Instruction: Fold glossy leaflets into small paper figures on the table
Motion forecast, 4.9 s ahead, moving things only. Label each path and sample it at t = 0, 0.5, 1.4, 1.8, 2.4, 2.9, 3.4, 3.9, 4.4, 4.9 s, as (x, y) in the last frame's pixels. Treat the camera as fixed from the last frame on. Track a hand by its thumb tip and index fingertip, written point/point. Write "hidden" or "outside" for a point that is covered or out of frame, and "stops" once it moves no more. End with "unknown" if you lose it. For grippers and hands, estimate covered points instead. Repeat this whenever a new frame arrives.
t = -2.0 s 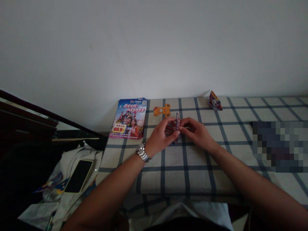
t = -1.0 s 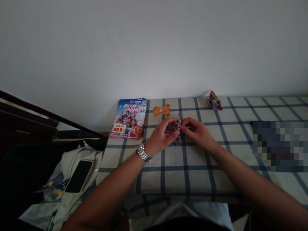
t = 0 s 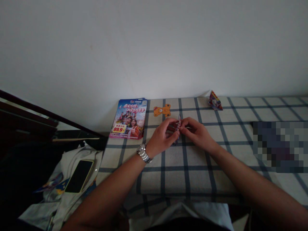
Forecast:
left hand: (181, 133)/(179, 124) (181, 133)/(179, 124) (182, 133)/(178, 122) (181, 133)/(178, 122) (183, 136)/(180, 124) (183, 133)/(178, 127) (182, 132)/(180, 130) (181, 133)/(179, 131) (180, 132)/(178, 129) (180, 132)/(176, 122)

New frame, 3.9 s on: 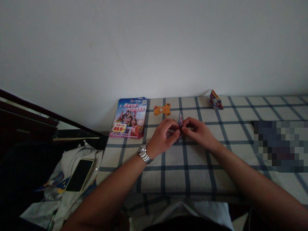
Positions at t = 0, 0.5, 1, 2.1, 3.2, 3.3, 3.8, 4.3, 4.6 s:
left hand: (181, 132)/(179, 130) (180, 131)/(178, 128) (180, 132)/(176, 121) (181, 132)/(176, 118) (181, 133)/(176, 118) (180, 133)/(175, 121) (180, 128)/(176, 120) (177, 125)/(176, 119) (176, 124)/(175, 120)

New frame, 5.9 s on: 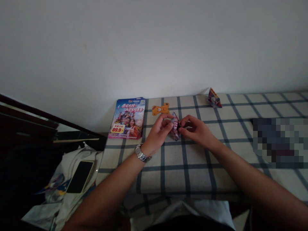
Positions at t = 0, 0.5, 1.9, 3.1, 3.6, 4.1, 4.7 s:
left hand: (175, 124)/(173, 119) (177, 127)/(174, 118) (176, 129)/(170, 127) (176, 129)/(175, 133) stops

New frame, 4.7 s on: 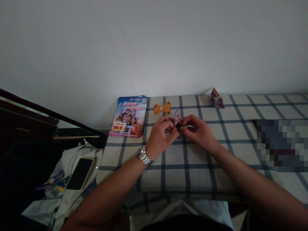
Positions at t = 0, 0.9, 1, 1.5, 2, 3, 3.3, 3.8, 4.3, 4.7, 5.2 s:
left hand: (176, 129)/(175, 132) (177, 130)/(175, 128) (177, 130)/(175, 128) (176, 129)/(173, 128) (174, 128)/(172, 127) (175, 127)/(171, 126) (175, 127)/(171, 125) (175, 124)/(170, 116) (171, 121)/(172, 115) (169, 120)/(168, 117) (170, 121)/(167, 119)
right hand: (180, 129)/(183, 125) (179, 130)/(180, 119) (179, 130)/(180, 119) (180, 130)/(181, 118) (184, 125)/(181, 119) (185, 123)/(184, 129) (185, 124)/(184, 129) (183, 129)/(183, 126) (184, 128)/(182, 127) (186, 124)/(184, 118) (187, 123)/(188, 119)

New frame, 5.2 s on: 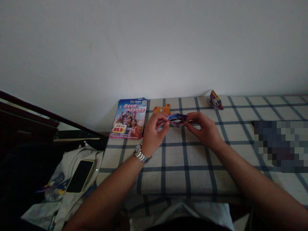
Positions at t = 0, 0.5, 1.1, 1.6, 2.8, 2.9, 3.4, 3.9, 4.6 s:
blue and pink folded leaflet boat: (177, 119) (177, 120) (177, 120) (177, 121) (178, 122) (178, 122) (170, 113) (171, 113) (173, 115)
dark multicolored folded leaflet boat: (215, 101) (215, 101) (215, 101) (215, 101) (214, 104) (214, 104) (193, 112) (183, 122) (181, 123)
left hand: (170, 123)/(167, 121) (168, 125)/(170, 122) (168, 124)/(171, 123) (168, 125)/(170, 122) (168, 125)/(170, 122) (168, 125)/(170, 122) (162, 119)/(161, 117) (163, 120)/(163, 117) (165, 121)/(165, 118)
right hand: (187, 125)/(187, 121) (188, 123)/(186, 119) (187, 124)/(188, 119) (186, 125)/(186, 120) (215, 108)/(215, 105) (214, 108)/(215, 106) (195, 117)/(195, 117) (188, 128)/(188, 128) (190, 124)/(188, 120)

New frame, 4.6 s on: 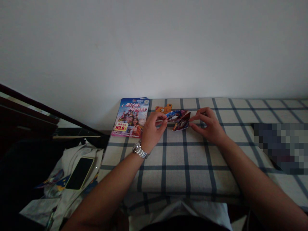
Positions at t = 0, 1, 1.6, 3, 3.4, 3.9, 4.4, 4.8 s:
blue and pink folded leaflet boat: (175, 116) (175, 116) (176, 117) (179, 118) (179, 119) (179, 118) (180, 119) (179, 121)
right hand: (191, 124)/(189, 121) (189, 124)/(186, 114) (190, 126)/(192, 124) (191, 126)/(193, 125) (191, 126)/(193, 125) (190, 126)/(193, 125) (190, 126)/(192, 123) (189, 126)/(191, 116)

